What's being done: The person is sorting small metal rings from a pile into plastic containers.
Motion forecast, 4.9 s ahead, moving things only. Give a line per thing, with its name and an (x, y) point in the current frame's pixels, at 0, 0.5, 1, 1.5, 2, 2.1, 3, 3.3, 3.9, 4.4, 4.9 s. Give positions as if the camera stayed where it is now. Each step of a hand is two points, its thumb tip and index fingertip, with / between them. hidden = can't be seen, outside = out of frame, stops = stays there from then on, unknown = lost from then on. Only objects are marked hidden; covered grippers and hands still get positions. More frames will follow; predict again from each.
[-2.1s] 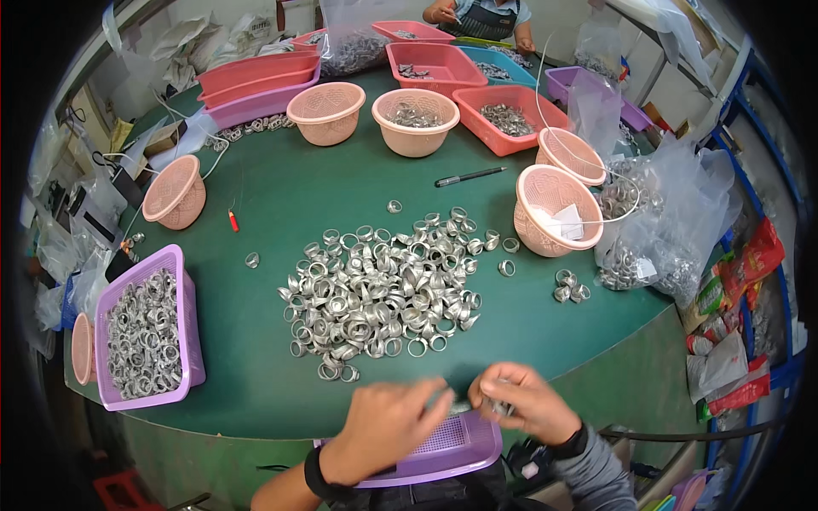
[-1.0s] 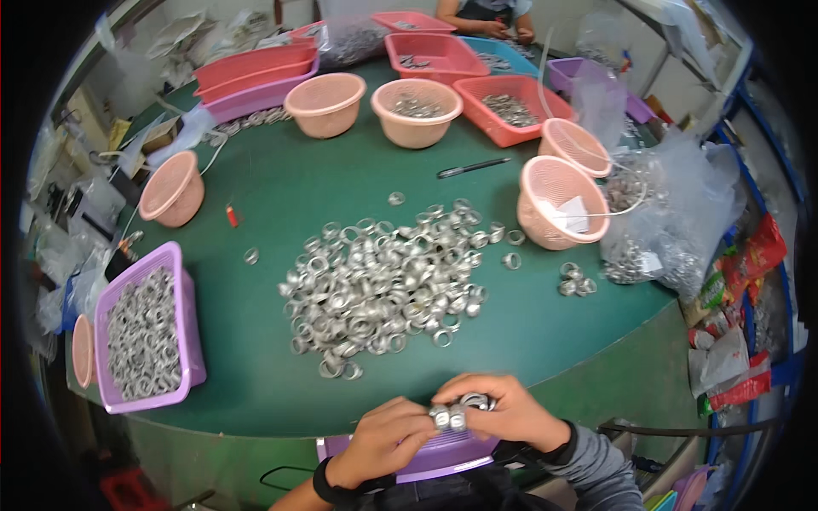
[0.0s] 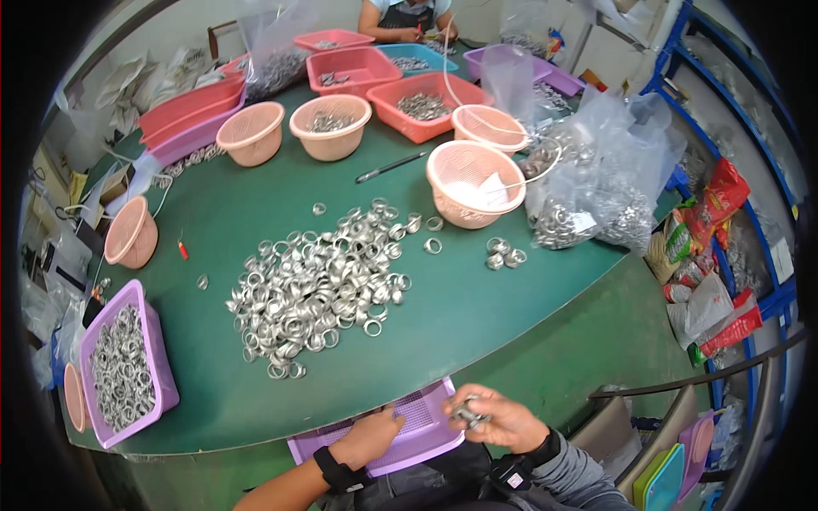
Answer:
handful of silver rings: (469, 414) (452, 414) (525, 240) (494, 270) (439, 329) (431, 328) (425, 325) (425, 325) (420, 325) hidden hidden
small cluster of silver rings: (504, 255) (504, 255) (504, 255) (491, 274) (436, 333) (428, 331) (422, 327) (421, 327) (418, 326) hidden hidden
large pile of silver rings: (317, 287) (317, 287) (317, 287) (317, 287) (317, 287) (318, 277) (301, 258) (298, 253) (301, 266) stops
left hand: (390, 433)/(398, 421) (456, 447)/(468, 430) (421, 455)/(421, 447) (410, 448)/(412, 437) (374, 356)/(389, 328) (395, 338)/(405, 311) (383, 294)/(390, 282) (427, 263)/(433, 239) (332, 276)/(335, 254) (300, 393)/(289, 376) (309, 386)/(303, 381)
right hand: (470, 401)/(457, 401) (456, 386)/(432, 397) (510, 243)/(519, 232) (484, 282)/(488, 265) (430, 358)/(427, 336) (424, 365)/(418, 342) (416, 367)/(414, 346) (412, 366)/(411, 346) (404, 350)/(406, 329) (358, 360)/(350, 338) (340, 356)/(338, 345)

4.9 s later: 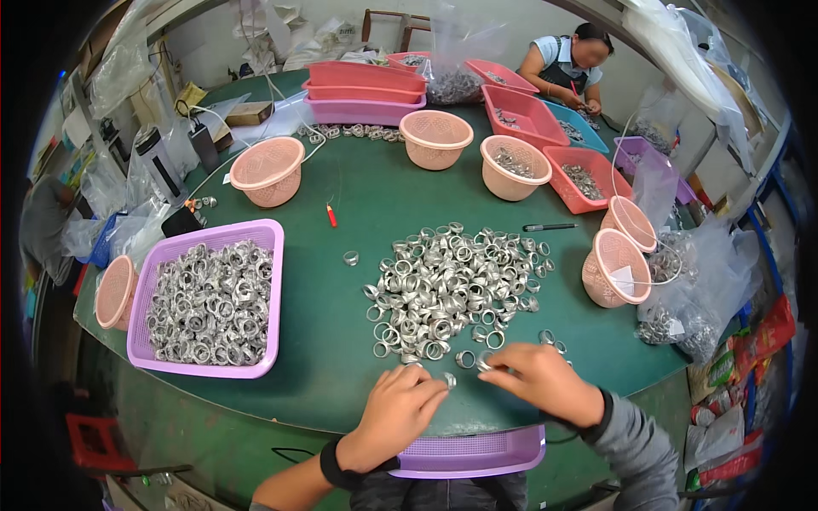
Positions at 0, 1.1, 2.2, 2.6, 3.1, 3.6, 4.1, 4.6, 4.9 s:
silver ring: (449, 381) (486, 437) (463, 428) (461, 434) (487, 428) (492, 436) (490, 435) hidden hidden
silver ring: (484, 363) (499, 434) (478, 428) (505, 424) (538, 421) (527, 431) (534, 430) (587, 418) (577, 357)
left hand: (441, 397)/(438, 391) (487, 462)/(487, 451) (454, 437)/(451, 434) (465, 444)/(462, 440) (480, 440)/(478, 437) (482, 446)/(479, 442) (483, 447)/(483, 441) (513, 447)/(520, 431) (471, 443)/(476, 430)
right hand: (492, 380)/(490, 370) (505, 424)/(486, 413) (480, 439)/(482, 428) (502, 435)/(500, 408) (536, 430)/(522, 405) (509, 437)/(523, 416) (508, 437)/(530, 412) (585, 391)/(576, 411) (571, 361)/(573, 353)

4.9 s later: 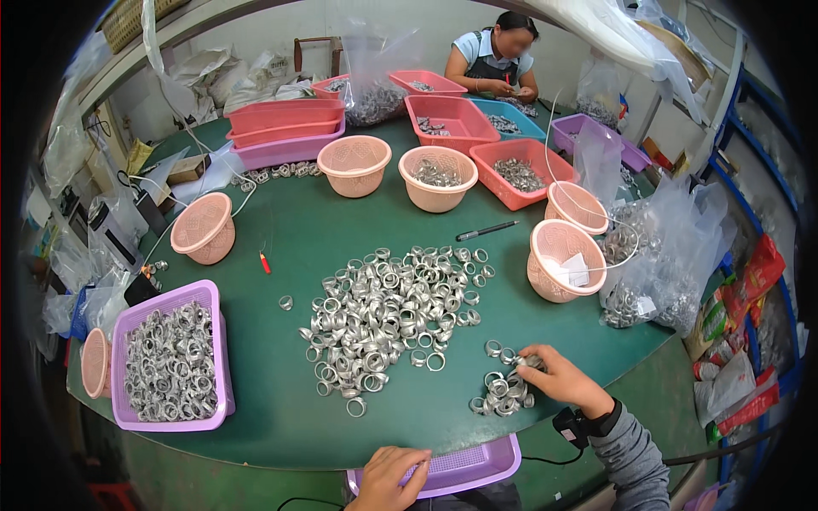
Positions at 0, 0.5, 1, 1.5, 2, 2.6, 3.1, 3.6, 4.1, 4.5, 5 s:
silver ring: hidden hidden (520, 332) (521, 446) (466, 443) (465, 446) (456, 424) (407, 433) stops
silver ring: (436, 362) (436, 362) (436, 362) (433, 370) (455, 443) (450, 449) (435, 430) hidden hidden hidden hidden
silver ring: hidden hidden hidden hidden (355, 406) (355, 406) (355, 406) (356, 407) (400, 432) (416, 444) hidden
silver ring: hidden hidden hidden hidden hidden hidden (415, 358) (418, 359) (441, 432) (432, 443) (422, 421)
left hand: (426, 467)/(425, 455) (423, 463)/(423, 453) (417, 443)/(417, 429) (435, 383)/(425, 371) (454, 461)/(453, 428) (448, 468)/(445, 435) (440, 444)/(433, 423) (372, 418)/(350, 405) (395, 442)/(393, 434) (414, 455)/(415, 446) (383, 438)/(376, 427)
right hand: (522, 368)/(525, 358) (491, 362)/(491, 342) (516, 351)/(512, 329) (516, 457)/(508, 437) (469, 442)/(455, 432) (462, 446)/(448, 429) (461, 429)/(456, 415) (426, 370)/(430, 357) (442, 447)/(444, 426) (431, 459)/(429, 430) (421, 422)/(421, 405)

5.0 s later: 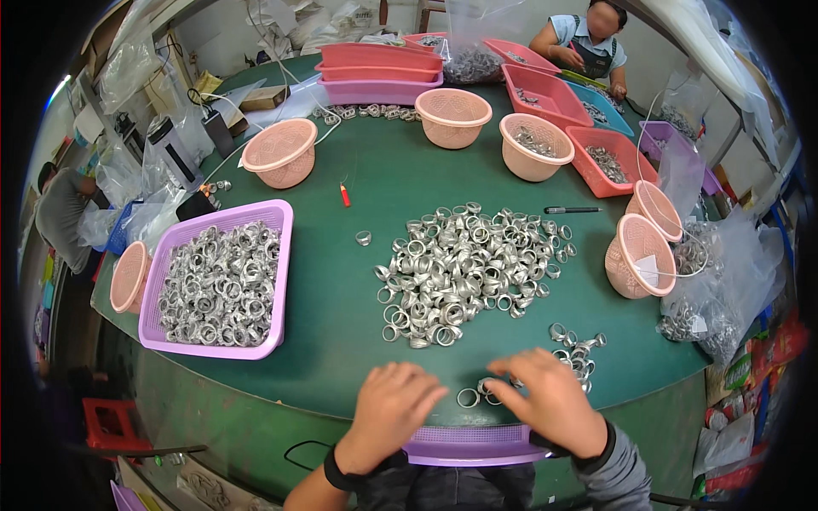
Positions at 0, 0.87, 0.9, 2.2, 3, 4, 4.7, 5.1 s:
large pile of silver rings: (469, 266) (469, 266) (469, 266) (469, 266) (469, 266) (469, 266) (471, 248) (466, 250)
silver ring: hidden (470, 427) (473, 429) (500, 440) hidden hidden hidden hidden
silver ring: hidden (502, 426) (503, 428) (501, 457) (589, 339) hidden hidden hidden
left hand: (442, 398)/(438, 385) (454, 425)/(459, 425) (459, 428)/(464, 428) (492, 456)/(492, 450) (514, 392)/(510, 363) (430, 484)/(443, 466) (494, 319)/(506, 303) (538, 295)/(548, 274)
right hand: (490, 388)/(494, 369) (500, 421)/(494, 427) (499, 425)/(493, 432) (513, 429)/(484, 430) (587, 345)/(589, 327) (529, 476)/(529, 465) (602, 365)/(608, 352) (603, 363)/(609, 356)

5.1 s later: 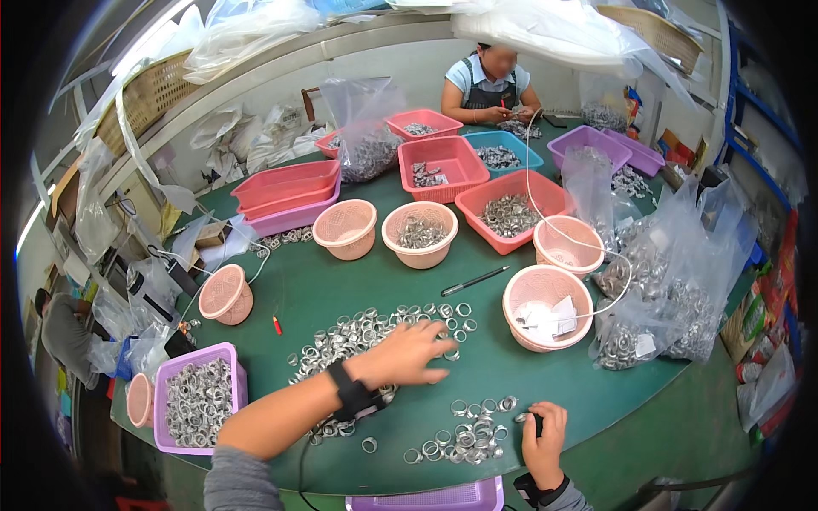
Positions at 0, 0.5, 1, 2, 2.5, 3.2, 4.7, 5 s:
large pile of silver rings: (364, 355) (357, 363) (346, 363) (358, 367) stops
silver ring: hidden hidden hidden (379, 468) (400, 477) (428, 453) hidden hidden
silver ring: hidden hidden hidden (397, 466) (417, 476) (481, 436) hidden hidden
silver ring: hidden hidden hidden hidden hidden hidden (442, 367) (468, 467)
left hand: (437, 378)/(446, 355) (413, 383)/(423, 368) (413, 411)/(423, 394) (385, 482)/(376, 458) (405, 490)/(397, 465) (427, 470)/(424, 450) (381, 417)/(375, 415) (380, 421)/(376, 418)
right hand: (529, 419)/(533, 411) (529, 420)/(532, 417) (521, 423)/(523, 418) (401, 479)/(394, 456) (422, 481)/(411, 470) (479, 452)/(481, 430) (446, 380)/(450, 367) (475, 480)/(462, 456)

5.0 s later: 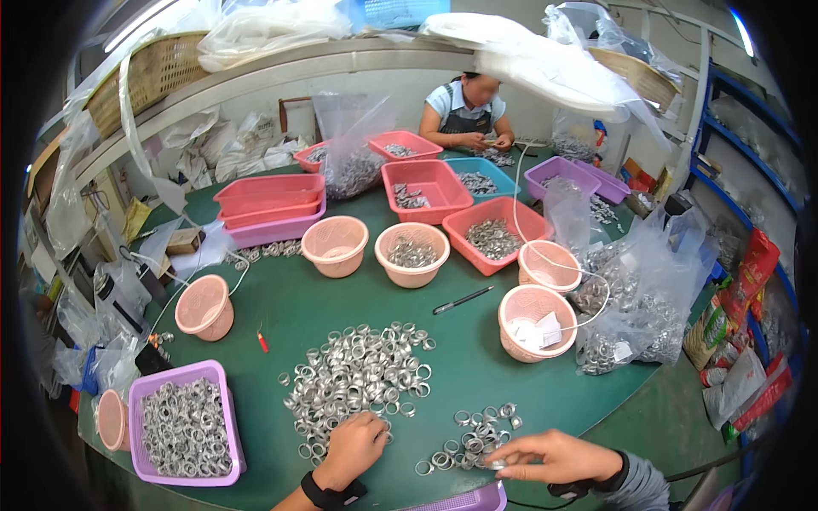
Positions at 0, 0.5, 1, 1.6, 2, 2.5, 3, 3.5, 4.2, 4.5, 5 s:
silver ring: (385, 431) (389, 429) (395, 451) (422, 479) (421, 474) hidden hidden hidden hidden hidden hidden
silver ring: (496, 465) (495, 471) (477, 464) (440, 479) (447, 478) (492, 458) hidden hidden hidden hidden hidden
silver ring: hidden hidden hidden (383, 444) (383, 444) (383, 444) (386, 451) (390, 459) (425, 475) (425, 467) hidden
silver ring: hidden hidden hidden hidden hidden hidden hidden (420, 414) (443, 475) (458, 460) hidden
left hand: (386, 436)/(381, 433) (388, 434)/(386, 428) (397, 460)/(404, 465) (430, 492)/(434, 478) (431, 490)/(433, 476) (440, 478)/(426, 457) (398, 456)/(385, 451) (403, 466)/(392, 454) (435, 487)/(424, 464) (436, 480)/(422, 463) (389, 440)/(377, 430)
right hand: (505, 475)/(487, 456) (499, 478)/(493, 470) (478, 478)/(479, 455) (442, 493)/(445, 466) (453, 488)/(455, 454) (488, 442)/(477, 451) (455, 434)/(450, 424) (430, 423)/(426, 417) (447, 485)/(438, 461) (454, 475)/(457, 449) (449, 424)/(451, 414)

